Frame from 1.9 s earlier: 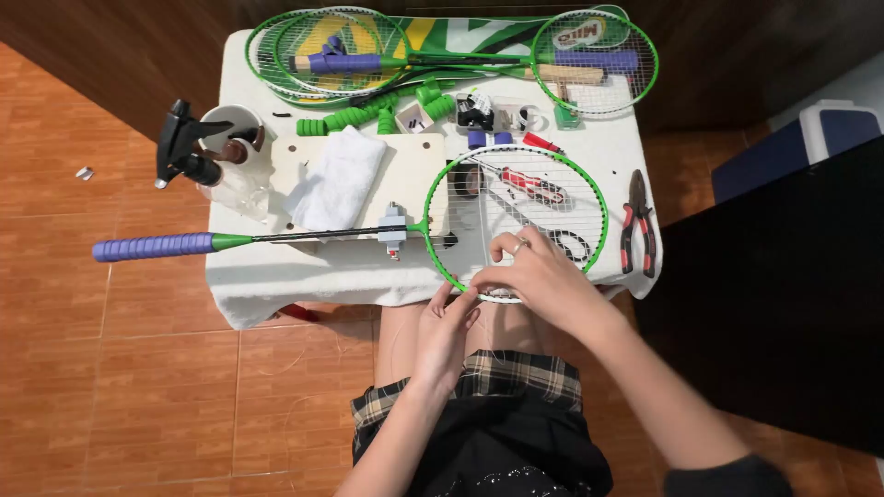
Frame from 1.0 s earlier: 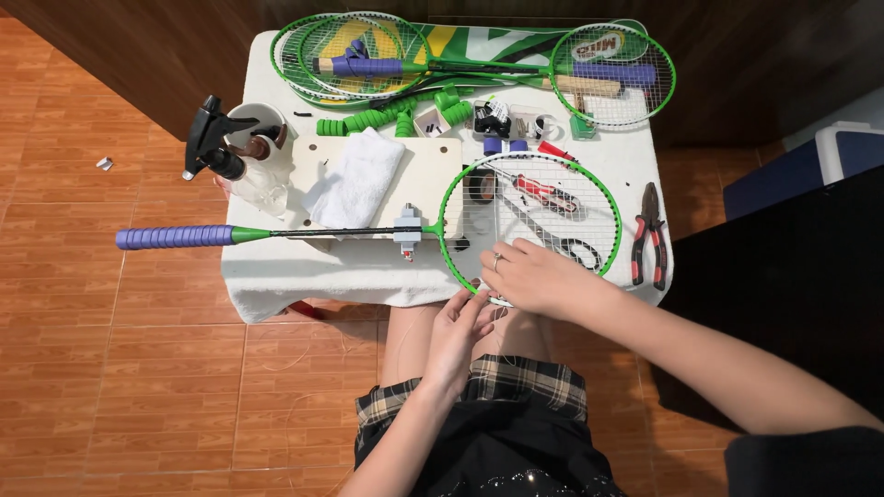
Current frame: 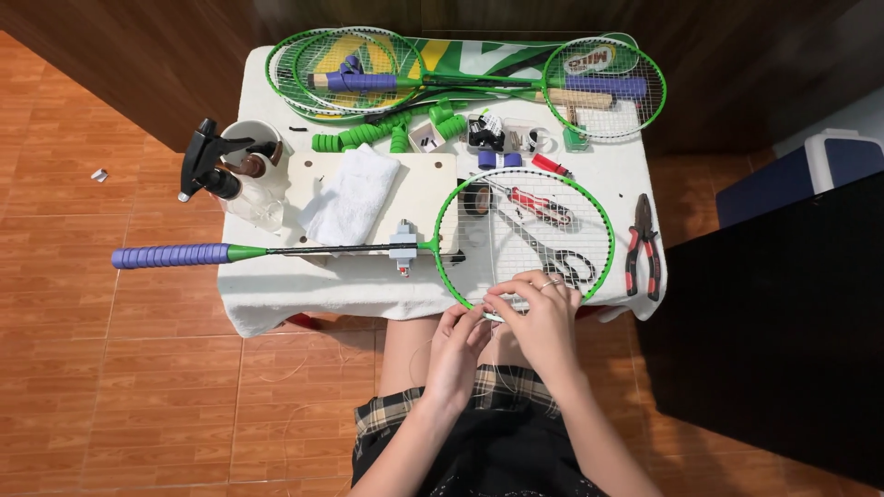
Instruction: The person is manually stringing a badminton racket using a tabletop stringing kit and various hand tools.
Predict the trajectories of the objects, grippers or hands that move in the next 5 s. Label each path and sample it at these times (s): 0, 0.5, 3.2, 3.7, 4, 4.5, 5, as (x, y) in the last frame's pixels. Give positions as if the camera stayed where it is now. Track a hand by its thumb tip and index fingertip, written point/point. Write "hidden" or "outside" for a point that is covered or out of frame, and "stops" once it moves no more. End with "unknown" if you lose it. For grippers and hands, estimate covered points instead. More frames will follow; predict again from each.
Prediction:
white racket string: (488, 312) (480, 298) hidden (514, 319) (514, 319) (514, 319) (508, 363)

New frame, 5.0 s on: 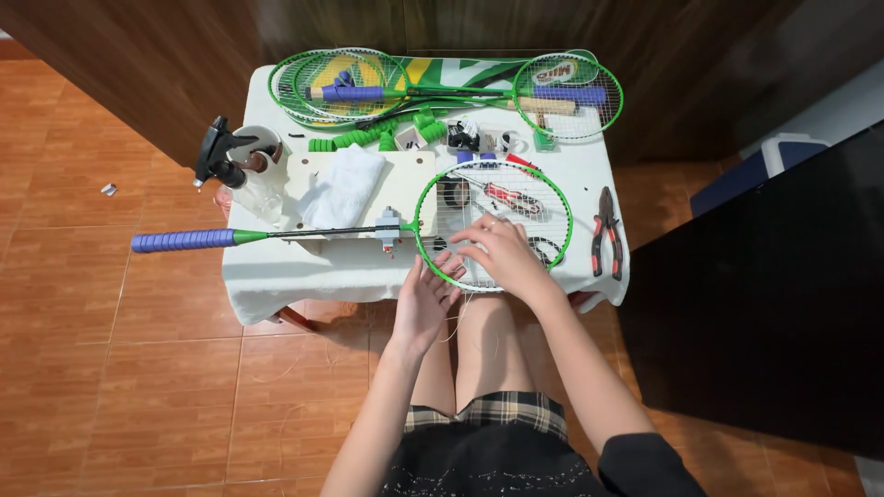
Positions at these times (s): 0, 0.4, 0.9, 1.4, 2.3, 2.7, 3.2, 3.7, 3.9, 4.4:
left hand: (417, 257)/(448, 254) (422, 256)/(449, 252) (423, 258)/(451, 255) (430, 261)/(457, 251) (434, 252)/(452, 242) (436, 250)/(452, 240) (435, 251)/(453, 238) (444, 253)/(450, 237) (449, 256)/(453, 237) (453, 251)/(449, 228)
right hand: (464, 248)/(460, 239) (466, 245)/(466, 244) (462, 256)/(460, 251) (465, 255)/(465, 247) (460, 221)/(461, 220) (459, 240)/(460, 236) (468, 247)/(463, 235) (452, 232)/(453, 226) (451, 233)/(453, 230) (462, 227)/(467, 222)

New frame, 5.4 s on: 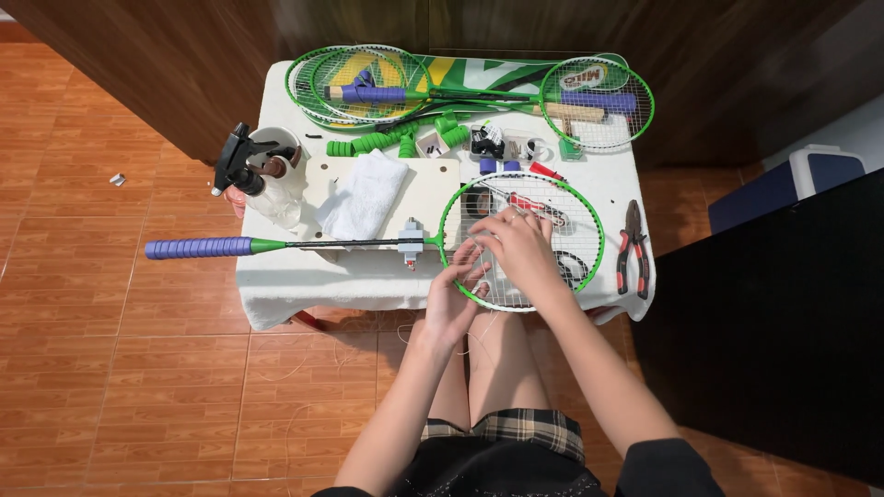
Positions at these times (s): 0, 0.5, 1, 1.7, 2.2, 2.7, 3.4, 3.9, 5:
white racket string: (490, 309) (491, 294) (491, 305) (490, 301) (490, 298) (490, 297) stops
left hand: (467, 268)/(471, 242) (470, 266)/(477, 240) (473, 265)/(472, 235) (473, 264)/(472, 234) (468, 259)/(468, 231) (453, 244)/(465, 222) (454, 239)/(473, 221) (453, 237)/(471, 217) (453, 240)/(476, 209)
right hand: (480, 240)/(479, 233) (490, 206)/(489, 213) (479, 232)/(485, 229) (480, 238)/(480, 232) (471, 228)/(470, 221) (474, 227)/(477, 223) (472, 215)/(471, 214) (473, 216)/(477, 211) (478, 206)/(478, 204)

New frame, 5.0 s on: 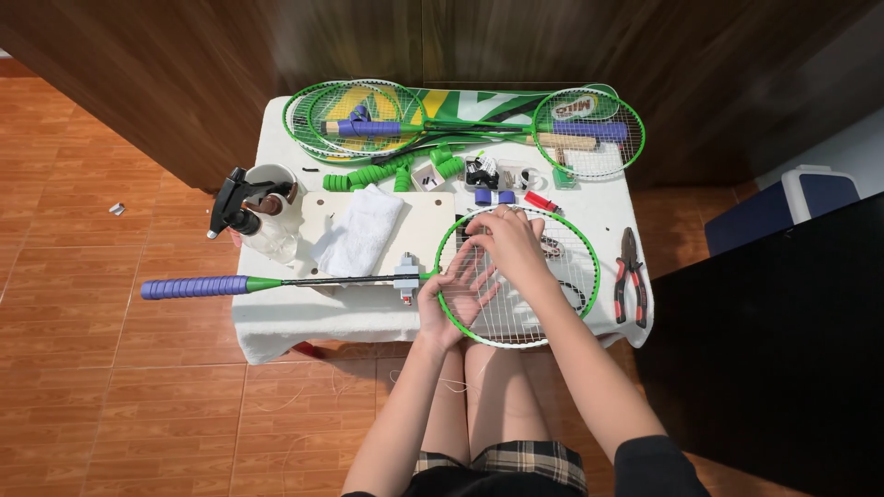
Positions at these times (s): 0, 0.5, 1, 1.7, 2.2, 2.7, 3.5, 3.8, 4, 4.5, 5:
right hand: (473, 238)/(473, 236) (480, 226)/(478, 227) (474, 240)/(476, 241) (472, 236)/(477, 232) (475, 241)/(477, 237) (479, 225)/(482, 223) (471, 225)/(475, 232) (475, 223)/(479, 222) (487, 199)/(490, 199) (486, 206)/(487, 205) (485, 222)/(493, 219)

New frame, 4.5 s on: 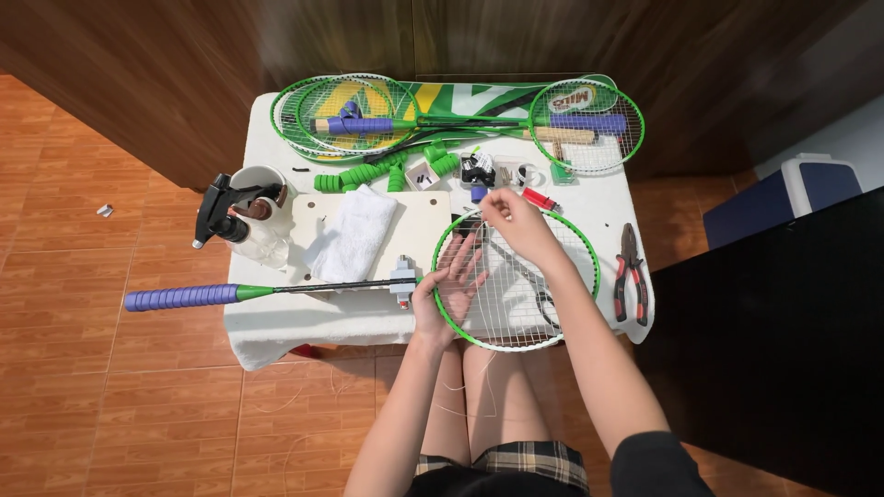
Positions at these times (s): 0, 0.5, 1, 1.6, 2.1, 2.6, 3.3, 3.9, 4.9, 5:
left hand: (444, 270)/(460, 236) (445, 270)/(461, 236) (445, 271)/(461, 238) (443, 268)/(463, 241) (414, 283)/(420, 290) (453, 225)/(445, 232) stops
right hand: (483, 207)/(484, 206) (482, 224)/(491, 220) (493, 208)/(493, 209) (488, 218)/(491, 217) (490, 217)/(484, 211) (486, 224)/(492, 224) stops

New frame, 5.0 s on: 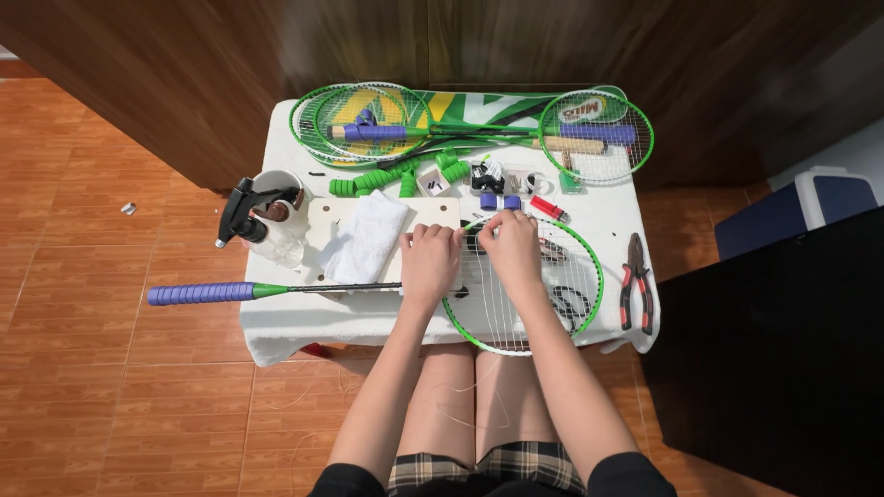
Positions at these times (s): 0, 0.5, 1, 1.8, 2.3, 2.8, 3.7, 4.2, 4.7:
right hand: (486, 228)/(494, 228) (485, 226)/(494, 229) (490, 229)/(497, 230) (484, 210)/(489, 208) (502, 192)/(500, 189) (476, 208)/(475, 213) (481, 204)/(474, 204) (504, 163)/(497, 163) (477, 165)/(474, 168)

